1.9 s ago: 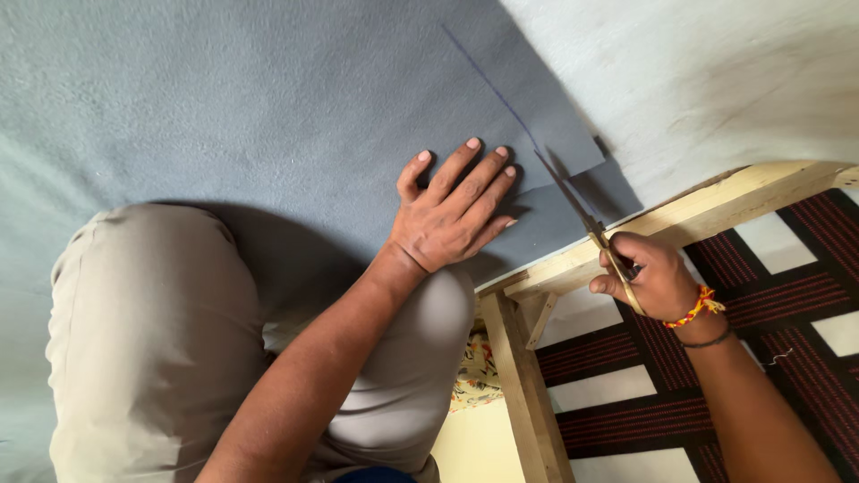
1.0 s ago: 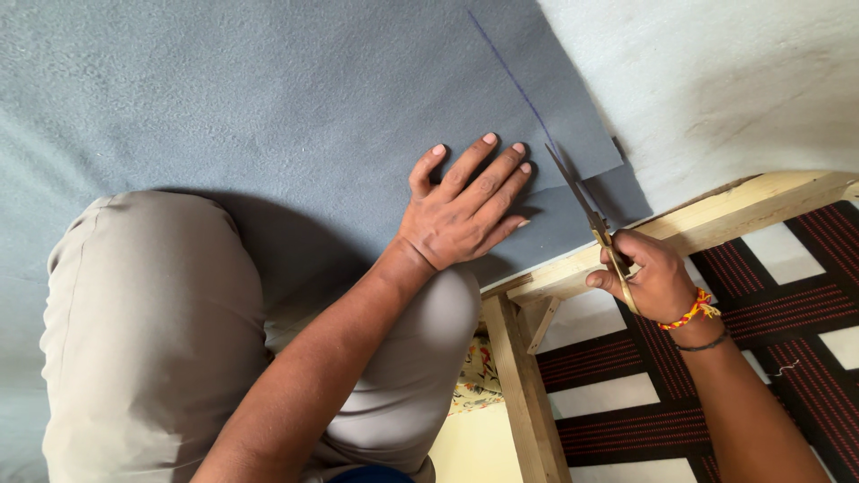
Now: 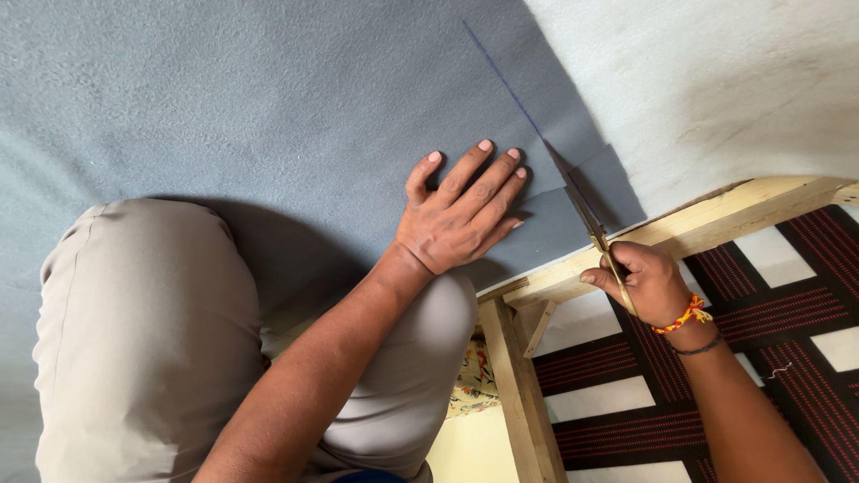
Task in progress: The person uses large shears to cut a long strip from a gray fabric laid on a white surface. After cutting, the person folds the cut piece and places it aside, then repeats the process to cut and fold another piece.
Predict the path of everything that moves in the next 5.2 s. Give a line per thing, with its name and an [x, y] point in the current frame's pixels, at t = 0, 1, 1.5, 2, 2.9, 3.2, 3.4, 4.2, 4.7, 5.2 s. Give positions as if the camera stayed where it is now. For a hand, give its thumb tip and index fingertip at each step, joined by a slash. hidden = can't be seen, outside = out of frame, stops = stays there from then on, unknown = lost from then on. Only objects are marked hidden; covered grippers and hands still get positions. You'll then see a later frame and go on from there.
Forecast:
large brass-handled shears: [592, 227] [583, 215] [575, 198] [561, 182] [547, 156] [546, 161] [544, 160] [530, 142] [525, 121] [515, 116]
left hand: [517, 215]/[519, 172] [519, 218]/[520, 170] [522, 224]/[522, 173] [521, 227]/[523, 178] [520, 225]/[524, 176] [520, 222]/[525, 174] [517, 219]/[524, 172] [513, 218]/[520, 173] [514, 212]/[521, 163] [517, 187]/[535, 150]
right hand: [583, 276]/[609, 274] [572, 271]/[598, 258] [566, 252]/[601, 246] [554, 248]/[585, 230] [538, 223]/[576, 213] [536, 232]/[567, 215] [534, 227]/[563, 212] [521, 216]/[558, 197] [518, 198]/[550, 186] [508, 190]/[545, 179]

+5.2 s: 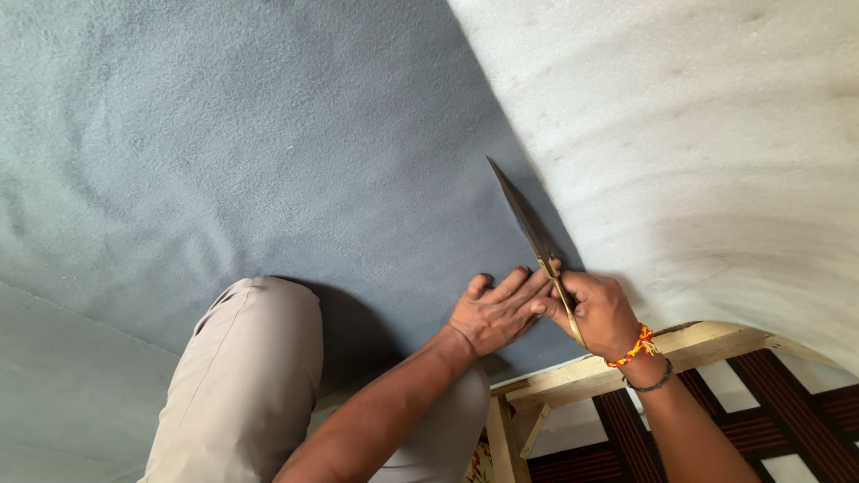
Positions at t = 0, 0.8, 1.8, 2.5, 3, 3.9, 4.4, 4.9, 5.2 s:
large brass-handled shears: [541, 256] [533, 237] [506, 212] [492, 182] [478, 149] [456, 99] [429, 50] [407, 2] outside
left hand: [537, 303]/[553, 281] [533, 309]/[542, 294] [532, 317]/[539, 294] [531, 319]/[545, 292] [531, 328]/[550, 289] [535, 339]/[553, 283] [537, 341]/[554, 285] stops
right hand: [533, 306]/[559, 302] [524, 288]/[540, 284] [502, 271]/[528, 265] [485, 247]/[516, 246] [471, 228]/[507, 227] [443, 176]/[487, 192] [421, 141]/[469, 154] [402, 116]/[455, 129] [391, 87]/[444, 120]

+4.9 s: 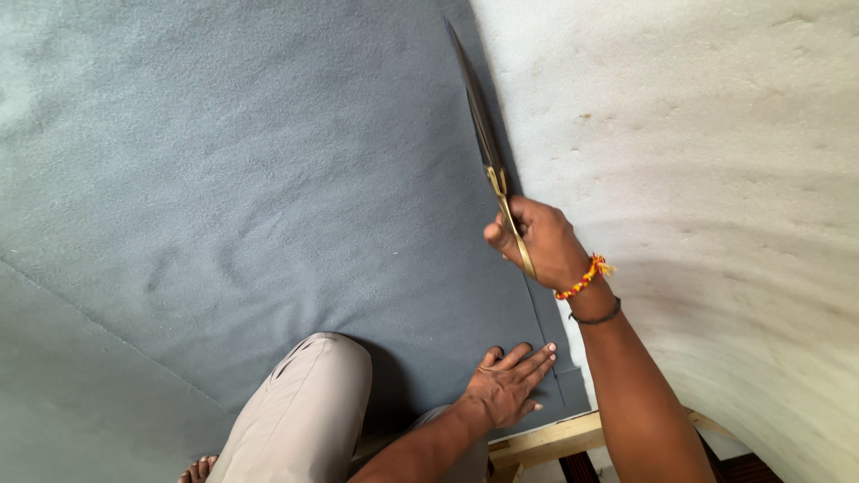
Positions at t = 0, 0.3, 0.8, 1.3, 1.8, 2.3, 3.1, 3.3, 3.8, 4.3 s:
large brass-handled shears: [491, 161] [491, 154] [480, 122] [475, 111] [463, 67] [455, 52] [443, 8] [444, 4] [444, 10] [450, 22]
left hand: [537, 407]/[550, 359] [535, 408]/[549, 360] [538, 409]/[551, 360] [539, 410]/[550, 360] [538, 411]/[551, 361] [538, 411]/[551, 362] [541, 412]/[553, 361] [538, 413]/[549, 360] outside outside
right hand: [482, 235]/[506, 241] [479, 217]/[501, 236] [467, 193]/[498, 208] [458, 180]/[488, 198] [440, 135]/[480, 166] [437, 116]/[468, 151] [420, 71]/[465, 117] [418, 73]/[465, 117] [423, 90]/[469, 123] [428, 97]/[460, 123]

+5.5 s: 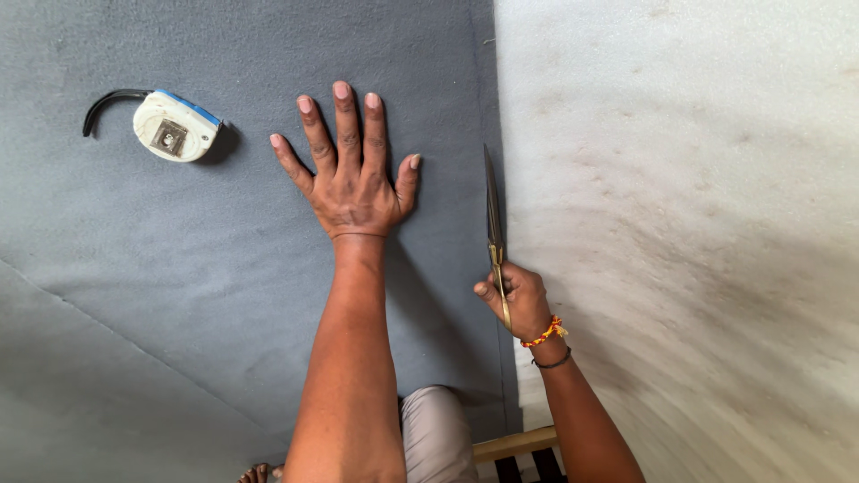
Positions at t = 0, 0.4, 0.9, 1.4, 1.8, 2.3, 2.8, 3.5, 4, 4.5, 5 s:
large brass-handled shears: [494, 241] [494, 237] [491, 214] [491, 202] [491, 189] [491, 189] [488, 150] [488, 144] [483, 106] [476, 79] [476, 54]
right hand: [475, 284]/[493, 287] [474, 279]/[492, 288] [468, 257]/[488, 265] [462, 254]/[490, 256] [464, 234]/[487, 248] [467, 246]/[483, 251] [460, 209]/[483, 217] [458, 203]/[480, 213] [450, 166]/[477, 190] [441, 155]/[474, 169] [440, 126]/[467, 158]

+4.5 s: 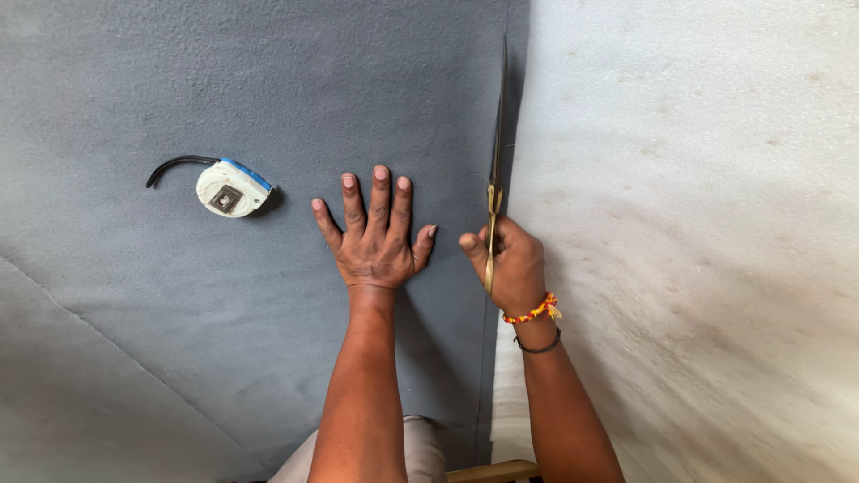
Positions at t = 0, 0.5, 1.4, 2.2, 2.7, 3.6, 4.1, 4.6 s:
large brass-handled shears: [495, 177] [498, 159] [505, 125] [508, 85] [506, 90] [510, 48] outside outside
right hand: [459, 239]/[483, 247] [462, 215]/[479, 239] [465, 184]/[480, 208] [469, 153]/[481, 183] [473, 156]/[479, 180] [474, 126]/[484, 157] [468, 81]/[482, 118] [471, 80]/[483, 116]

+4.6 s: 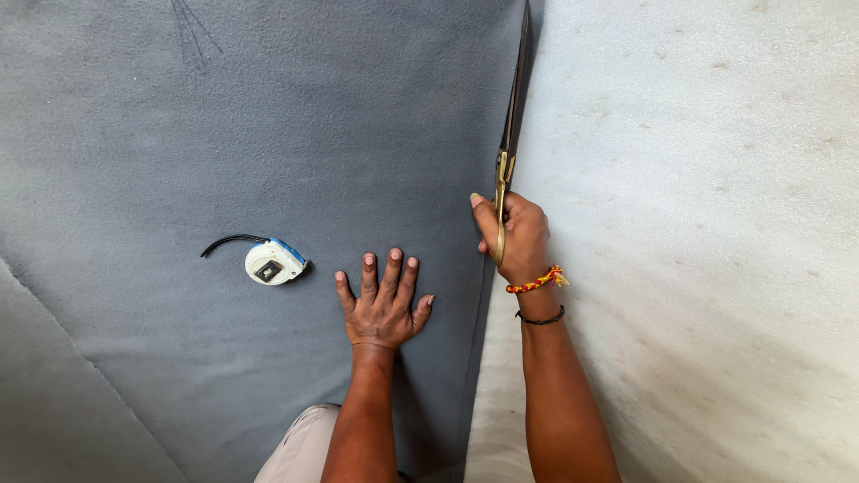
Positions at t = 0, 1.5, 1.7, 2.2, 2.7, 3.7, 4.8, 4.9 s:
large brass-handled shears: [507, 145] [514, 115] [518, 100] [521, 86] [523, 69] [531, 59] [558, 137] [542, 137]
right hand: [473, 197]/[481, 222] [479, 169]/[485, 193] [477, 147]/[488, 181] [489, 135]/[494, 161] [483, 123]/[495, 152] [499, 122]/[505, 145] [505, 191]/[527, 208] [489, 190]/[511, 206]

